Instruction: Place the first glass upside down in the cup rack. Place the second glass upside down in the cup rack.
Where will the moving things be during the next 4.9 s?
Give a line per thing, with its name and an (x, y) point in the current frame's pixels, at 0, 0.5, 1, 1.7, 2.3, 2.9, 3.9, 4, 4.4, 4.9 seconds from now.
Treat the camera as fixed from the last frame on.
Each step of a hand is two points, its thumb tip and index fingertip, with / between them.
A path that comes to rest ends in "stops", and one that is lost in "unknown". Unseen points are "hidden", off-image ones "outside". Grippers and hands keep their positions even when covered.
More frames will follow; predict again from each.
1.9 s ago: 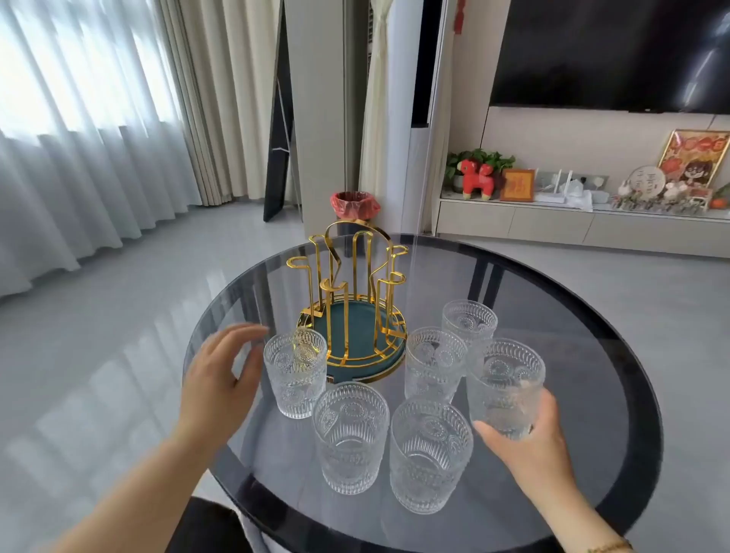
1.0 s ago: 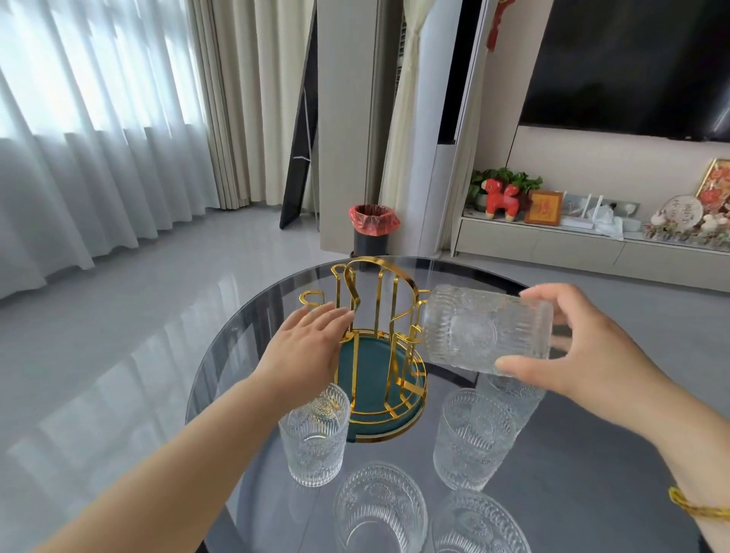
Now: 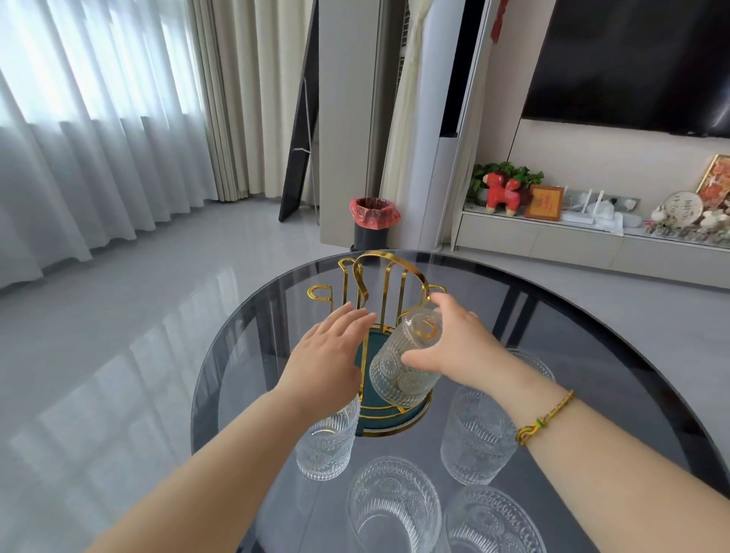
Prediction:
clear embossed glass: (407, 359) (417, 359) (393, 355) stops
clear embossed glass: (479, 437) (479, 437) (479, 437) (477, 432) (489, 431) (510, 308) (428, 296) (427, 299) (427, 315) (420, 314)
left hand: (350, 350)/(374, 296) (349, 350)/(373, 296) (363, 351)/(378, 296) (393, 356)/(382, 295) (378, 357)/(372, 297) (372, 349)/(363, 291) (369, 346)/(366, 286) stops
right hand: (397, 353)/(422, 285) (391, 345)/(423, 284) (471, 379)/(490, 328) (447, 470)/(483, 419) (466, 472)/(493, 419) (495, 343)/(525, 286) (408, 307)/(412, 251) (411, 310)/(411, 259) (407, 313)/(402, 265) (427, 312)/(436, 259)

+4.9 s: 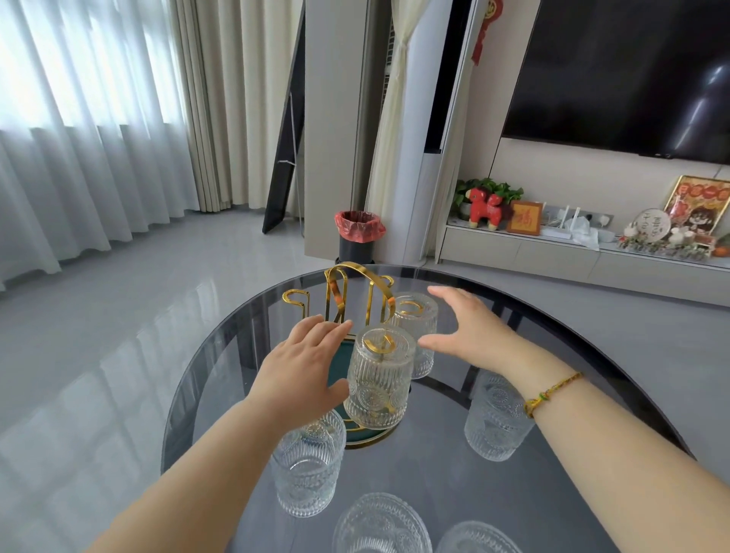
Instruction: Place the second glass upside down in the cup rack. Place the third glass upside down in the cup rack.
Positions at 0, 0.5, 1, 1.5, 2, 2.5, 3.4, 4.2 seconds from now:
clear embossed glass: (477, 539) (477, 539) outside (518, 441) (436, 242) (387, 257) (369, 292) (367, 295)
clear embossed glass: (381, 528) (381, 528) (381, 528) (381, 528) (381, 528) (381, 528) (381, 528) outside
left hand: (352, 369)/(352, 308) (345, 375)/(349, 316) (344, 382)/(345, 324) (337, 372)/(340, 325) (345, 332)/(348, 306) (329, 325)/(341, 305) (325, 321)/(338, 308) (297, 351)/(306, 310)
right hand: (416, 334)/(423, 279) (504, 544)/(496, 493) outside (511, 482)/(520, 417) (424, 250)/(460, 218) (368, 259)/(391, 218) (356, 279)/(376, 240) outside/(395, 523)

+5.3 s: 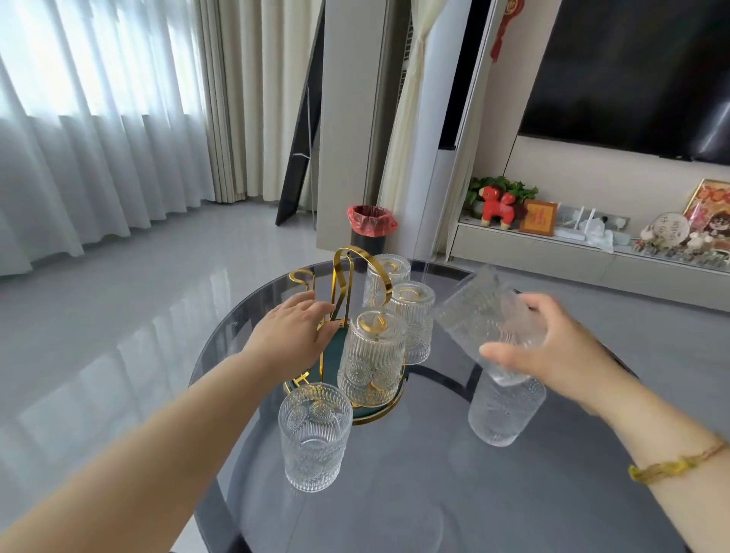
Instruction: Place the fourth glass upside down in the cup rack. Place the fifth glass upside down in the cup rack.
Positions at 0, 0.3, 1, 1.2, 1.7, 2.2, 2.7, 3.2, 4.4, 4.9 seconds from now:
clear embossed glass: (490, 325) (439, 232) (361, 225) (360, 233) (334, 275) (335, 275) (328, 293) stops
clear embossed glass: (315, 437) (315, 437) (315, 437) (315, 437) (315, 437) (315, 437) (315, 437) (315, 437) (426, 365) (308, 258)
left hand: (336, 315)/(336, 299) (325, 318)/(334, 299) (318, 325)/(328, 309) (316, 321)/(328, 305) (315, 313)/(330, 293) (316, 310)/(331, 289) (311, 307)/(327, 293) (314, 325)/(324, 301) (261, 423)/(269, 363) (267, 431)/(281, 379)
right hand: (472, 351)/(501, 303) (422, 253)/(439, 204) (355, 240)/(352, 198) (355, 247)/(350, 208) (328, 288)/(320, 246) (340, 282)/(336, 236) (408, 333)/(419, 300) (288, 506)/(341, 423) (430, 428)/(445, 339) (273, 259)/(310, 194)

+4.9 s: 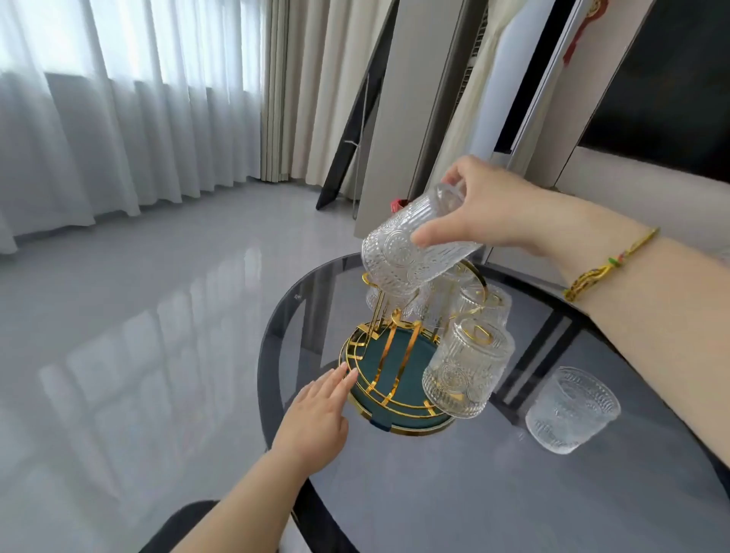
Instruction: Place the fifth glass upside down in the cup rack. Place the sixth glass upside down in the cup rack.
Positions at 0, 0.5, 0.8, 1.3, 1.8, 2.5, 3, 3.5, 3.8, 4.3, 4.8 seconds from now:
clear embossed glass: (420, 242) (383, 283) (372, 303) (369, 309) stops
clear embossed glass: (570, 410) (570, 410) (570, 410) (570, 410) (570, 410) (568, 410) (560, 404) (646, 370) (614, 330) (461, 281) (419, 316)
left hand: (339, 402)/(356, 355) (347, 402)/(356, 356) (356, 403)/(358, 357) (361, 405)/(360, 356) (372, 415)/(369, 364) (417, 457)/(388, 387) (410, 450)/(388, 382) (384, 424)/(376, 375) (373, 411)/(372, 371) stops
right hand: (402, 237)/(431, 179) (363, 283)/(373, 228) (356, 306)/(366, 256) (358, 310)/(362, 261) (406, 283)/(418, 229) (537, 440)/(587, 418) (535, 417)/(574, 403) (640, 419)/(667, 359) (655, 388)/(641, 307) (462, 303)/(468, 236) (407, 323)/(402, 251)

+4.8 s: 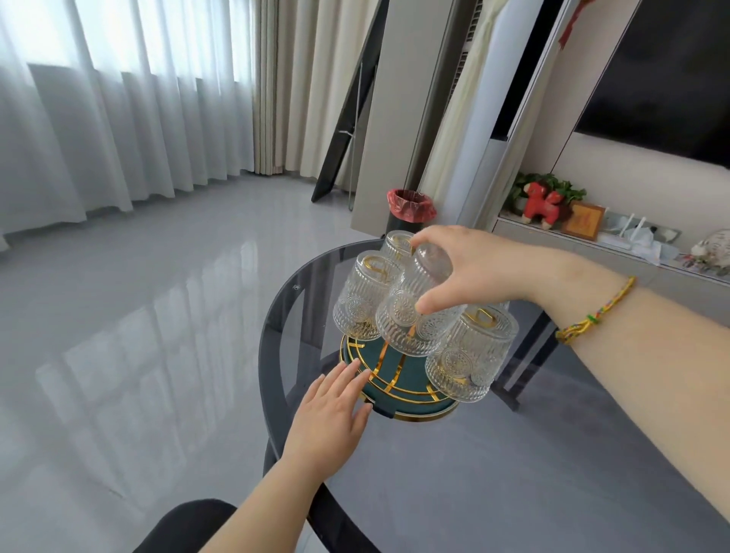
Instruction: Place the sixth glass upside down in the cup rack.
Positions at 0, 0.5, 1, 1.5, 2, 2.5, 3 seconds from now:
clear embossed glass: (420, 300) (403, 333) (400, 337) (402, 337) (402, 338) (397, 340) (412, 341)
right hand: (408, 307)/(401, 235) (388, 340)/(391, 261) (371, 306)/(397, 244) (379, 270)/(396, 248) (371, 277)/(387, 252) (361, 275)/(385, 250) (458, 334)/(459, 308)

